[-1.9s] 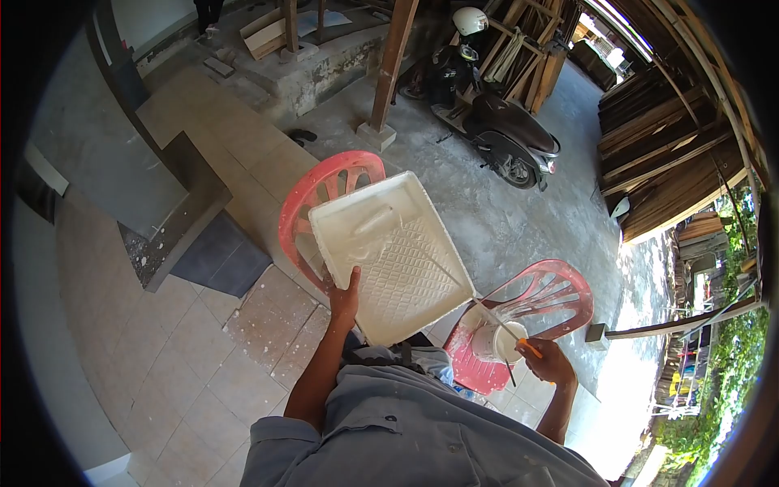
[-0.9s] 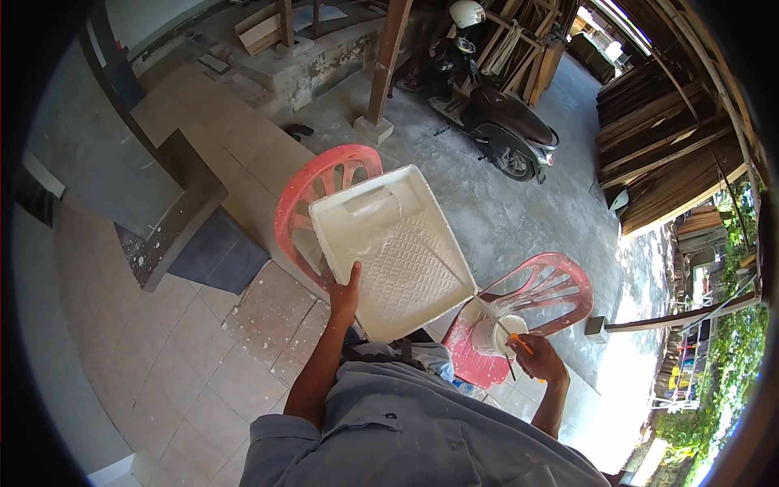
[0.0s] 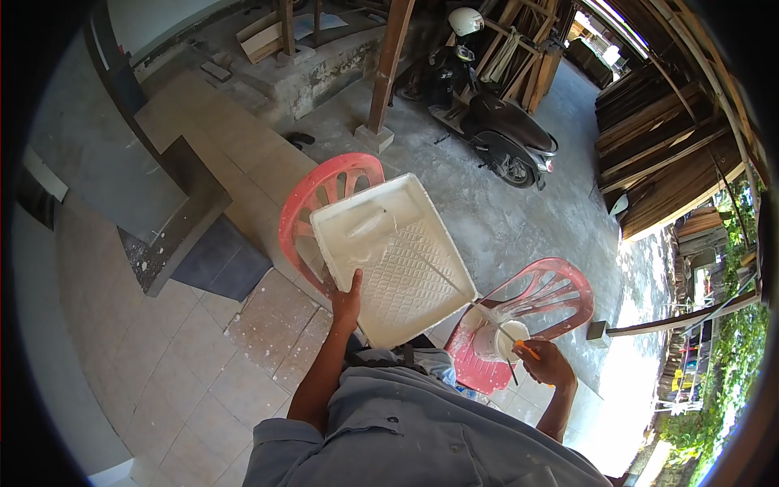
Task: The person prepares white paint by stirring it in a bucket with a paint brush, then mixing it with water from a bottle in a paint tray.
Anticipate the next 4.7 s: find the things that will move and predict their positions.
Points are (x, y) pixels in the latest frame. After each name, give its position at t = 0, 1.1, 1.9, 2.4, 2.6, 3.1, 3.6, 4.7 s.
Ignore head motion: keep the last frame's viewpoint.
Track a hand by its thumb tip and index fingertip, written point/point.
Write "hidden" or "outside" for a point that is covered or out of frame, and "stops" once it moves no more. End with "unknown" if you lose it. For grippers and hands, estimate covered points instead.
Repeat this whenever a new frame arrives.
paint roller with orange handle: (450, 282) (461, 288) (460, 286) (477, 281) (474, 285) (459, 282) (455, 278) (462, 276)
left hand: (356, 273)/(339, 271) (357, 273)/(340, 271) (358, 273)/(338, 270) (363, 269)/(355, 268) (367, 269)/(356, 268) (368, 271)/(343, 266) (366, 267)/(353, 264) (365, 266)/(354, 264)

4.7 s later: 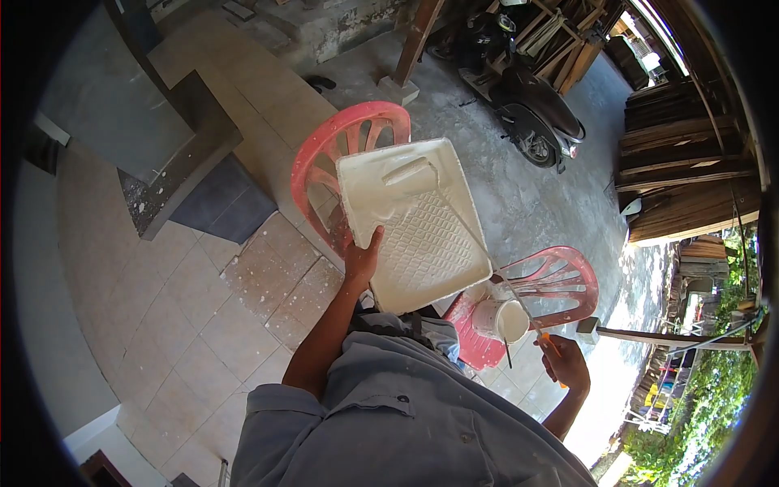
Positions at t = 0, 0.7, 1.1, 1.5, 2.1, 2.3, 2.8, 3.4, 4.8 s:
white paint tray: (414, 225) (414, 226) (413, 225) (414, 222) (413, 223) (412, 223) (411, 224) (408, 211) (409, 216)
paint roller with orange handle: (484, 254) (471, 257) (466, 262) (466, 262) (459, 254) (453, 263) (459, 263) (455, 248) (465, 253)
left hand: (381, 227)/(368, 222) (382, 229)/(370, 223) (380, 231)/(361, 222) (376, 230)/(360, 227) (377, 232)/(355, 226) (377, 230)/(360, 227) (376, 226)/(354, 225) (373, 212)/(355, 213) (377, 219)/(351, 219)
right hand: (544, 340)/(537, 348) (523, 341)/(521, 342) (521, 343)/(519, 345) (522, 342)/(520, 345) (512, 340)/(511, 343) (513, 343)/(511, 344) (514, 339)/(513, 341) (511, 329)/(509, 331) (526, 331)/(525, 332)

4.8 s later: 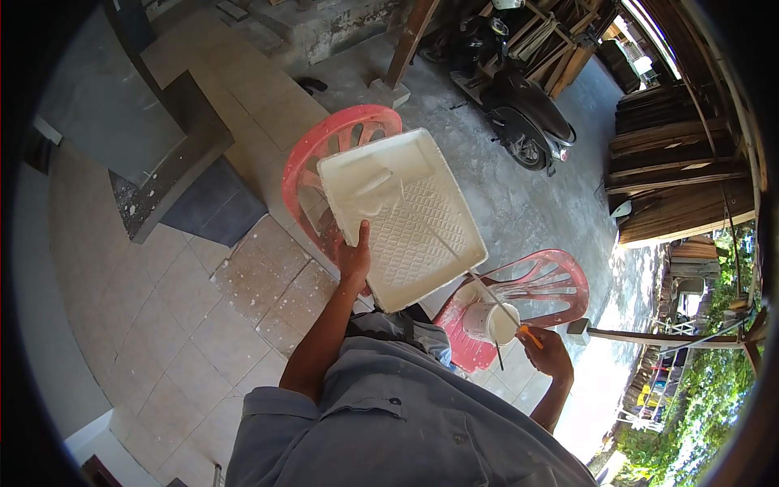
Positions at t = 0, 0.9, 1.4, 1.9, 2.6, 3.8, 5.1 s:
paint roller with orange handle: (458, 257) (461, 252) (458, 254) (459, 255) (470, 254) (435, 258) (422, 261)
right hand: (520, 334)/(519, 335) (514, 332)/(511, 337) (513, 333)/(510, 341) (517, 332)/(511, 341) (519, 329)/(512, 339) (488, 349)/(485, 351) (474, 354)/(476, 351)

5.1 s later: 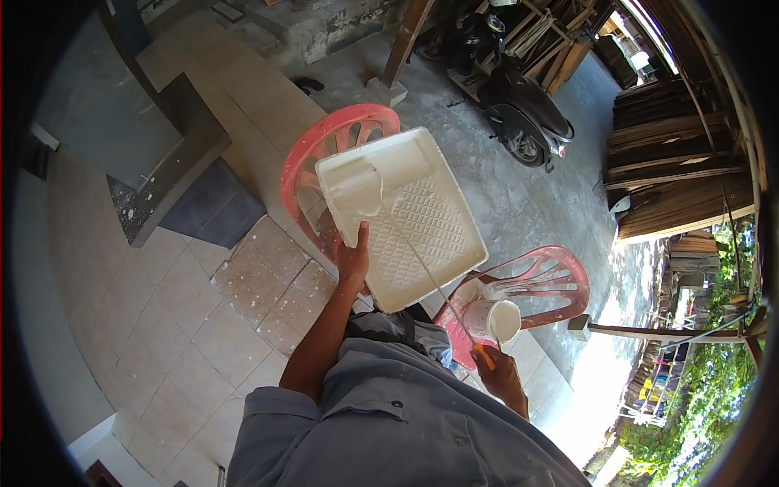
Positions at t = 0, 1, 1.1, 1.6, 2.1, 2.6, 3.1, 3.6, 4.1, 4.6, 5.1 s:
paint roller with orange handle: (421, 261) (452, 258) (445, 257) (447, 252) (438, 264) (448, 263) (462, 259) (466, 255) (447, 254) (446, 256) (456, 260)
right hand: (475, 354)/(478, 350) (501, 343)/(503, 337) (496, 342)/(498, 337) (501, 337)/(503, 331) (495, 342)/(496, 336) (508, 343)/(509, 335) (516, 336)/(517, 331) (515, 332)/(516, 328) (504, 334)/(504, 328) (506, 336)/(505, 333) (515, 337)/(514, 332)

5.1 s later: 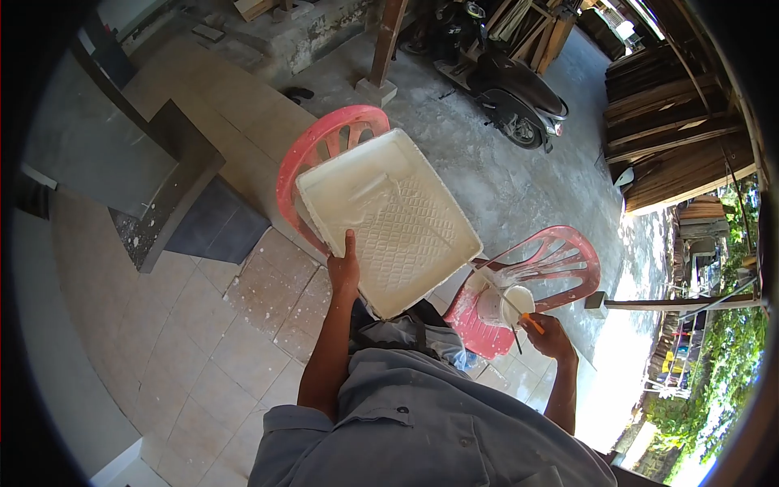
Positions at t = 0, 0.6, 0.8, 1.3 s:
white paint tray: (388, 222) (368, 237) (360, 248) (350, 307)
paint roller with orange handle: (455, 252) (449, 289) (450, 295) (390, 342)
left hand: (352, 233)/(339, 236) (324, 262)/(330, 263) (324, 289)/(311, 277) (364, 336)/(349, 326)
right hand: (522, 324)/(522, 318) (491, 349)/(486, 333) (490, 358)/(481, 341) (512, 336)/(493, 328)

